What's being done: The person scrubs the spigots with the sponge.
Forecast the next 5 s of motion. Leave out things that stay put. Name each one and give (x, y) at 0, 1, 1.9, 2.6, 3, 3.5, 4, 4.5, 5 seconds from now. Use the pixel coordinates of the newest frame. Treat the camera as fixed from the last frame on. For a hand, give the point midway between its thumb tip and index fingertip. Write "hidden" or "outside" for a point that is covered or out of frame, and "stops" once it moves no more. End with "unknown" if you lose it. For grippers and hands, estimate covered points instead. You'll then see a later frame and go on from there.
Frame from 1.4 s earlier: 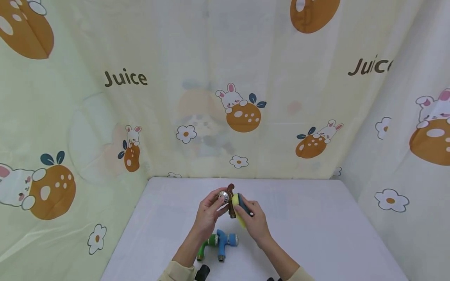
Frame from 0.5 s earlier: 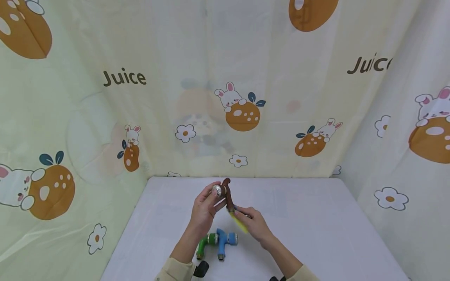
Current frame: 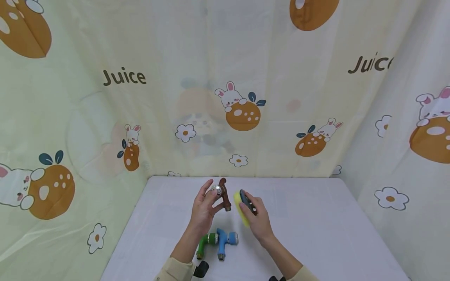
brown spigot: (224, 193) (225, 197) (223, 198) (223, 200) (222, 202) (225, 205) (218, 197) (219, 194) (221, 191)
yellow and dark green sponge: (243, 205) (238, 201) (239, 201) (240, 200) (239, 200) (243, 197) (231, 209) stops
left hand: (222, 183) (228, 186) (227, 187) (230, 190) (230, 190) (233, 194) (230, 194) stops
right hand: (248, 195) (242, 195) (244, 197) (245, 197) (244, 197) (248, 191) (235, 207) stops

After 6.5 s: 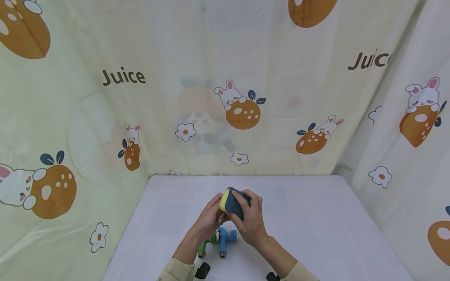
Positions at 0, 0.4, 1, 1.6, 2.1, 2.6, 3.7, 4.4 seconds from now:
brown spigot: (222, 218) (224, 216) (230, 211) (231, 210) (233, 200) (228, 199) (229, 201) (227, 208)
yellow and dark green sponge: (234, 202) (233, 201) (238, 197) (240, 194) (245, 195) (249, 199) (246, 199) (240, 205)
right hand: (238, 200) (241, 198) (245, 193) (246, 190) (251, 189) (255, 190) (252, 193) (247, 200)

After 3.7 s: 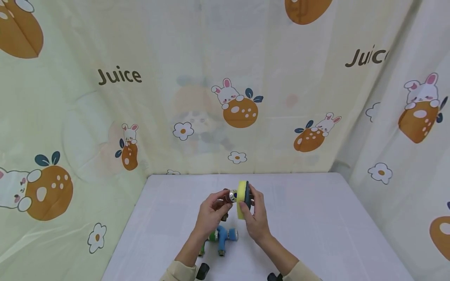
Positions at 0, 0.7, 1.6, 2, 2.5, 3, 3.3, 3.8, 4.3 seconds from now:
brown spigot: (228, 200) (226, 206) (231, 206) (233, 207) (233, 208) (235, 216) (241, 221) (246, 230) (248, 234)
yellow and dark green sponge: (244, 197) (238, 203) (246, 196) (248, 196) (250, 199) (263, 205) (266, 209) (270, 212) (270, 216)
left hand: (238, 195) (240, 198) (242, 204) (243, 205) (244, 206) (247, 212) (252, 218) (255, 226) (255, 229)
right hand: (250, 191) (245, 199) (250, 191) (253, 190) (256, 192) (268, 197) (271, 201) (276, 205) (274, 207)

